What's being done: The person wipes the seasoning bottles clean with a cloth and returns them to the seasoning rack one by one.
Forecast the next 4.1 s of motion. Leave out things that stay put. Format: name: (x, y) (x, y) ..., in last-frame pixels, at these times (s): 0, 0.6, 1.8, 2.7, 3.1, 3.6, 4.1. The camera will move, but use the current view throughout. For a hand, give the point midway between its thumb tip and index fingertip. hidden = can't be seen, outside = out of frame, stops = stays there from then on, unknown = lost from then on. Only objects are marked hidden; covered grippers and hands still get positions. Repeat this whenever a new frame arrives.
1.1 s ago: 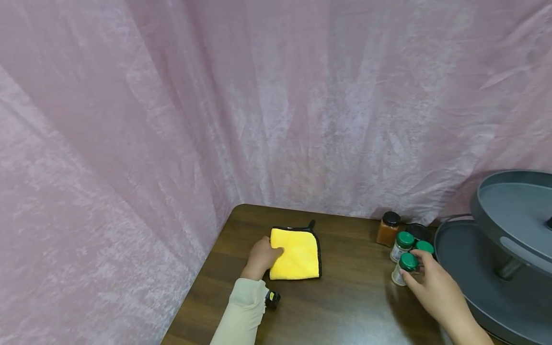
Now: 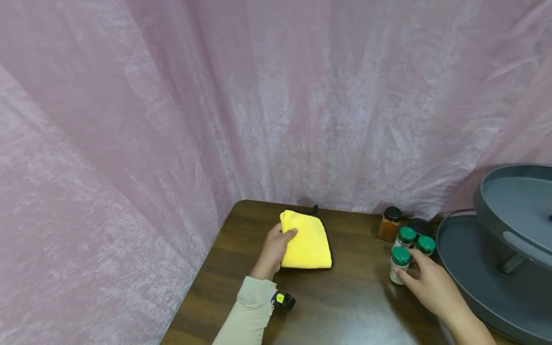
yellow cloth with black trim: (305, 241) (321, 242) (339, 250) (345, 250) (342, 250) (343, 258) (342, 252)
green-capped seasoning bottle: (399, 265) (372, 264) (359, 261) (360, 268) (358, 271) (364, 260) (362, 266)
left hand: (294, 226) (308, 229) (341, 253) (346, 253) (345, 250) (342, 248) (346, 252)
right hand: (392, 259) (362, 258) (349, 255) (349, 264) (346, 265) (353, 253) (350, 261)

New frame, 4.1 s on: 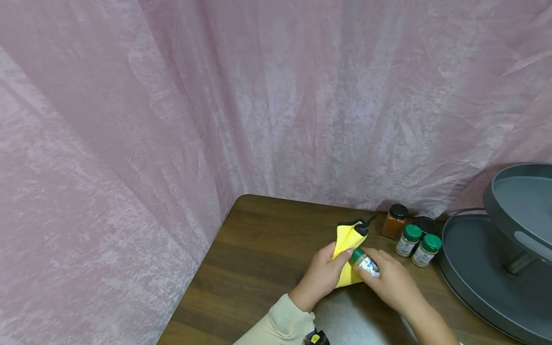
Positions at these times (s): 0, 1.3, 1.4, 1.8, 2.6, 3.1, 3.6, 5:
green-capped seasoning bottle: (366, 264) (368, 261) (366, 264) (364, 266) (360, 265) (361, 261) (364, 258) (357, 255)
right hand: (353, 258) (354, 255) (353, 257) (350, 259) (351, 255) (356, 247) (362, 243) (354, 247)

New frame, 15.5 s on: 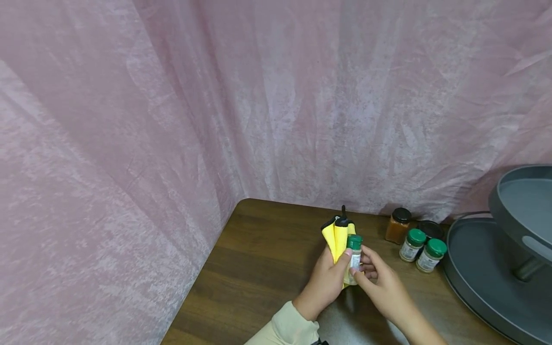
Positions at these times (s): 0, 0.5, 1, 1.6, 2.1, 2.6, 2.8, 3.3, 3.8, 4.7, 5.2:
yellow cloth with black trim: (339, 245) (346, 250) (349, 258) (348, 258) (354, 263) (353, 265) (349, 263) (350, 258) (356, 267) (357, 266) (349, 263)
green-capped seasoning bottle: (354, 257) (362, 255) (372, 247) (371, 249) (380, 245) (372, 249) (368, 251) (377, 246) (376, 249) (380, 245) (367, 251)
right hand: (351, 254) (359, 251) (367, 246) (363, 246) (372, 242) (363, 248) (359, 249) (369, 243) (366, 247) (372, 244) (359, 250)

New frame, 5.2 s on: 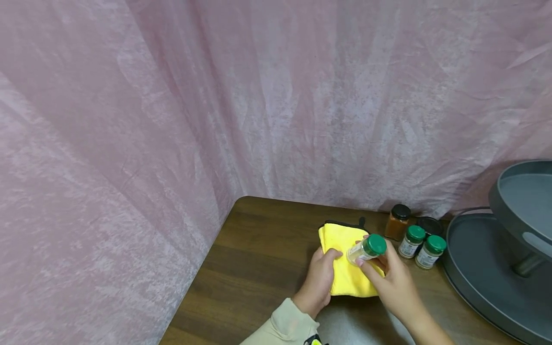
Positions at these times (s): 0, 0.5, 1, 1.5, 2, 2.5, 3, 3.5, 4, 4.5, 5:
yellow cloth with black trim: (348, 261) (352, 263) (357, 267) (354, 261) (350, 258) (338, 253) (338, 259) stops
green-capped seasoning bottle: (366, 249) (372, 247) (377, 245) (384, 240) (403, 233) (429, 230) (456, 234) (471, 244) (480, 255) (478, 260) (478, 259)
left hand: (341, 248) (341, 251) (347, 254) (343, 251) (337, 245) (326, 241) (323, 247) stops
right hand: (358, 248) (363, 245) (367, 242) (373, 240) (394, 232) (422, 232) (450, 234) (467, 245) (474, 258) stops

